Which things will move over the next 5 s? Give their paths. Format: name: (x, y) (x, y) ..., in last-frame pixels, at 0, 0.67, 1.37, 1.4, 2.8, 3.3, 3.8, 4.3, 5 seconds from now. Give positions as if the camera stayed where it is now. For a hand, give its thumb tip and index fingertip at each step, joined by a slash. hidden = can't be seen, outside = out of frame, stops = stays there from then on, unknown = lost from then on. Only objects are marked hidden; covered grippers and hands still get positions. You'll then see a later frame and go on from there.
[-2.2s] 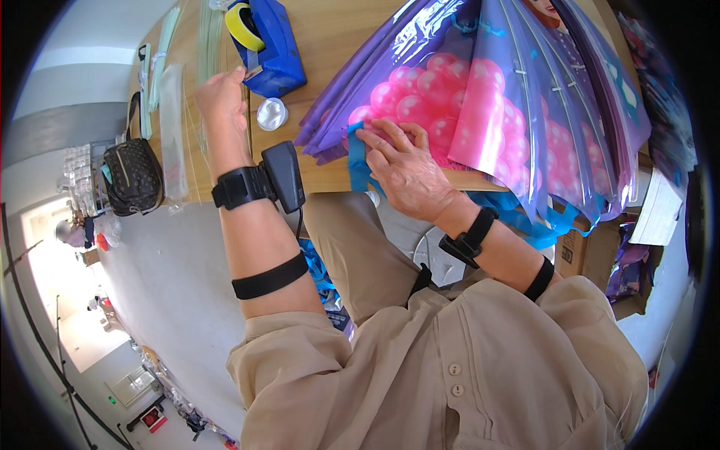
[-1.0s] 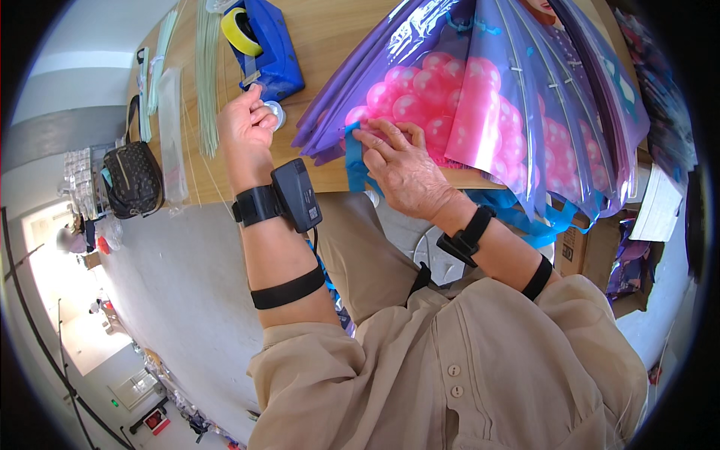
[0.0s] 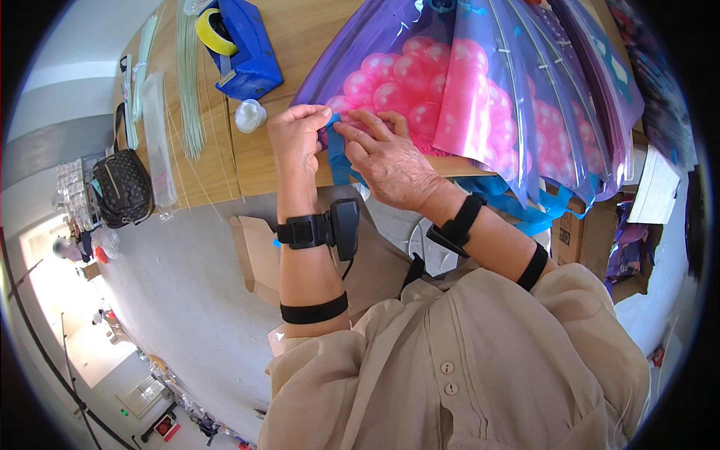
purple and pink princess kite: (448, 67) (448, 67) (448, 67) (448, 67) (448, 67) (448, 67) (445, 70) (508, 90) (505, 82)
blue ribbon strip: (338, 152) (335, 151) (337, 151) (337, 151) (336, 155) (334, 152) (337, 153) (539, 230) hidden
bunch of blue ribbons: (357, 177) (356, 177) (355, 177) (356, 177) (355, 177) (354, 179) (358, 225) (352, 222) (358, 158)
left hand: (330, 109)/(325, 107) (301, 109)/(301, 107) (316, 111)/(316, 112) (317, 112)/(316, 113) (330, 114)/(324, 113) (307, 99)/(301, 119) (333, 152)/(327, 153) (509, 245)/(515, 238) (342, 158)/(341, 157)
right hand: (361, 164)/(356, 148) (360, 164)/(361, 153) (359, 164)/(360, 152) (359, 164)/(360, 152) (359, 166)/(353, 149) (361, 166)/(352, 149) (382, 232)/(374, 217) (358, 231)/(362, 217) (350, 153)/(350, 153)

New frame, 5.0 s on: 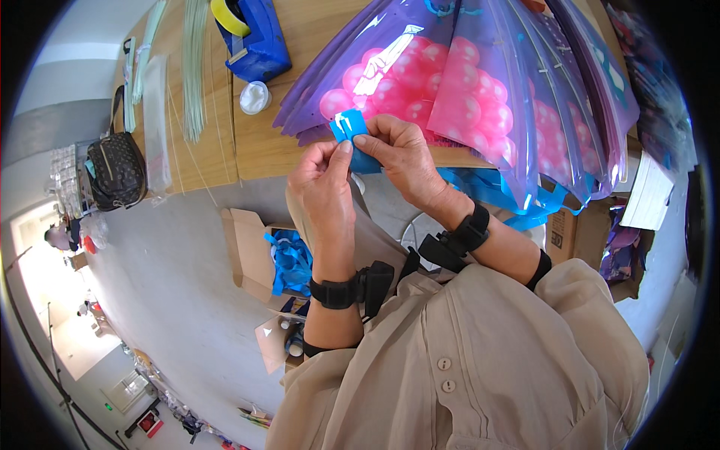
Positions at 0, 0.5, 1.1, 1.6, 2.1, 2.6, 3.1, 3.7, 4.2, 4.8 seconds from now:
blue ribbon strip: (343, 130) (324, 140) (331, 141) (340, 143) (344, 148) (336, 145) stops
bunch of blue ribbons: (362, 144) (371, 136) (359, 156) (353, 163) (353, 166) (350, 164) stops
left hand: (347, 143)/(345, 142) (317, 135)/(312, 140) (325, 128)/(322, 133) (327, 126)/(324, 131) (327, 126)/(323, 132) (225, 66)/(220, 64) (221, 51)/(216, 57) (272, 77)/(265, 82) (331, 113)/(328, 114) (329, 106)/(325, 109)
right hand: (355, 138)/(355, 139) (374, 142)/(378, 138) (373, 157)/(367, 143) (369, 158)/(358, 148) (366, 159)/(359, 144) (364, 160)/(360, 145) (361, 160)/(361, 145) (362, 161)/(362, 145) (363, 158)/(355, 140) (361, 159)/(353, 140)

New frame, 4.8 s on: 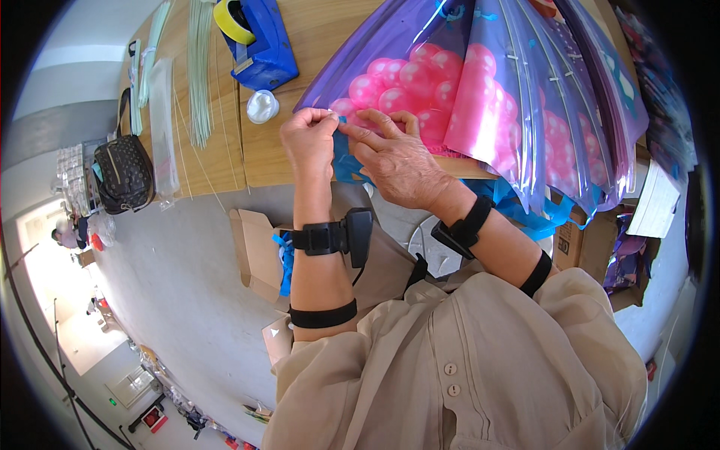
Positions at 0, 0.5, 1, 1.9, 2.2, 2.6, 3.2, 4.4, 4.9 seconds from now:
blue ribbon strip: (341, 152) (340, 152) (341, 149) (512, 230) hidden hidden hidden hidden hidden
bunch of blue ribbons: (354, 171) (355, 171) (355, 171) (353, 238) (371, 158) (359, 141) (361, 146) (360, 172) (354, 175)
left hand: (337, 113)/(333, 116) (339, 115)/(333, 120) (332, 108)/(315, 124) (488, 267)/(500, 264) (339, 154)/(340, 154) (350, 149)/(347, 148) (348, 151)/(344, 153) (329, 135)/(326, 137) (329, 132)/(326, 136)
right hand: (369, 168)/(361, 149) (369, 167)/(363, 153) (373, 169)/(366, 160) (362, 247)/(365, 228) (371, 164)/(376, 170) (358, 144)/(361, 150) (360, 147)/(368, 153) (369, 170)/(361, 153) (365, 170)/(359, 154)

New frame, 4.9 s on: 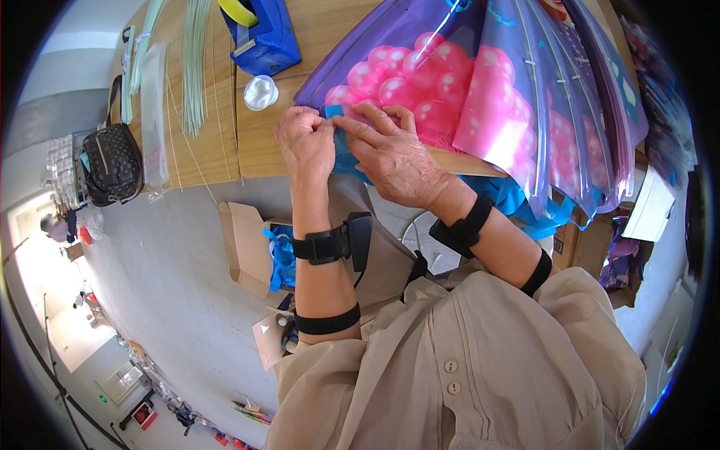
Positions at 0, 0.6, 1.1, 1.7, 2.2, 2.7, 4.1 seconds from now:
left hand: (329, 122)/(326, 127) (311, 121)/(301, 124) (236, 45)/(237, 49) (231, 57)/(229, 69) (250, 67)/(245, 70) (295, 86)/(291, 87) (332, 100)/(313, 117)

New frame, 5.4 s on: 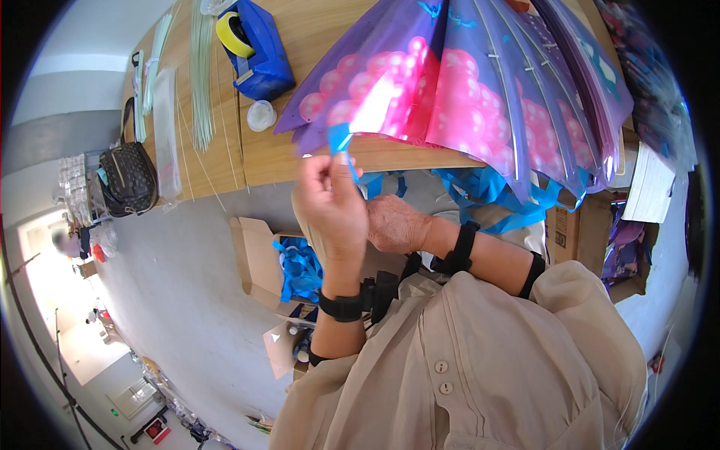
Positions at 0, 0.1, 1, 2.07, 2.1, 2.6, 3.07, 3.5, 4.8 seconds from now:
purple and pink princess kite: (394, 81) (391, 80) (431, 90) (502, 98) (494, 84) stops
blue ribbon strip: (342, 144) (325, 141) (389, 154) (517, 211) (525, 209) hidden hidden hidden hidden
bunch of blue ribbons: (374, 186) (375, 182) (342, 232) (343, 238) (343, 237) (378, 236) (365, 204) (364, 200) (353, 183)
left hand: (346, 153)/(344, 161) (319, 148)/(321, 153) (411, 184)/(412, 172) (539, 281)/(544, 269) (531, 270)/(538, 259) (367, 150)/(369, 125) (268, 122)/(242, 112) (278, 77)/(221, 71) (258, 140)/(254, 123)
right hand: (362, 233)/(360, 222) (359, 229)/(359, 221) (358, 253)/(346, 229) (348, 239)/(349, 234) (349, 238)/(349, 232) (389, 239)/(390, 234) (370, 212)/(354, 203) (372, 208)/(358, 203) (358, 187)/(346, 186)

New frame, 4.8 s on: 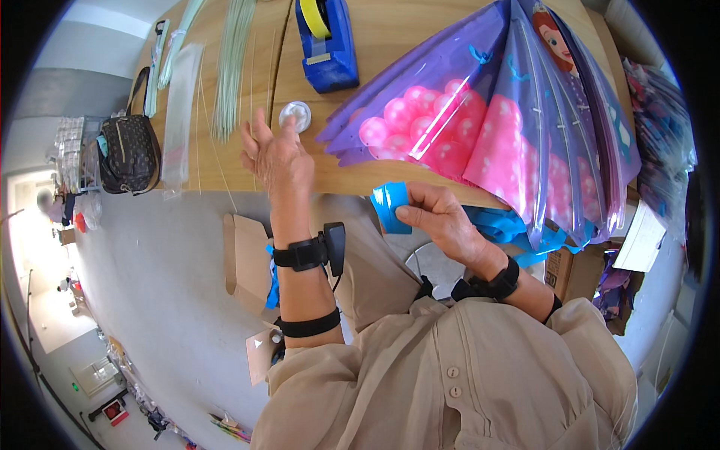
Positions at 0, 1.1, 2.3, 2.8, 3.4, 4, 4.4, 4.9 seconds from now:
blue ribbon strip: hidden (346, 172) (370, 170) (367, 165) stops
bunch of blue ribbons: (391, 207) (398, 176) (382, 191) stops
left hand: (288, 141)/(287, 121) (342, 167)/(339, 171) (359, 147)/(349, 155) (355, 138)/(340, 148) (351, 134)/(337, 144) (305, 51)/(302, 54) (302, 56)/(297, 58) (325, 75)/(321, 80)
right hand: (397, 213)/(384, 209) (406, 186)/(401, 174) (392, 191)/(390, 175) stops

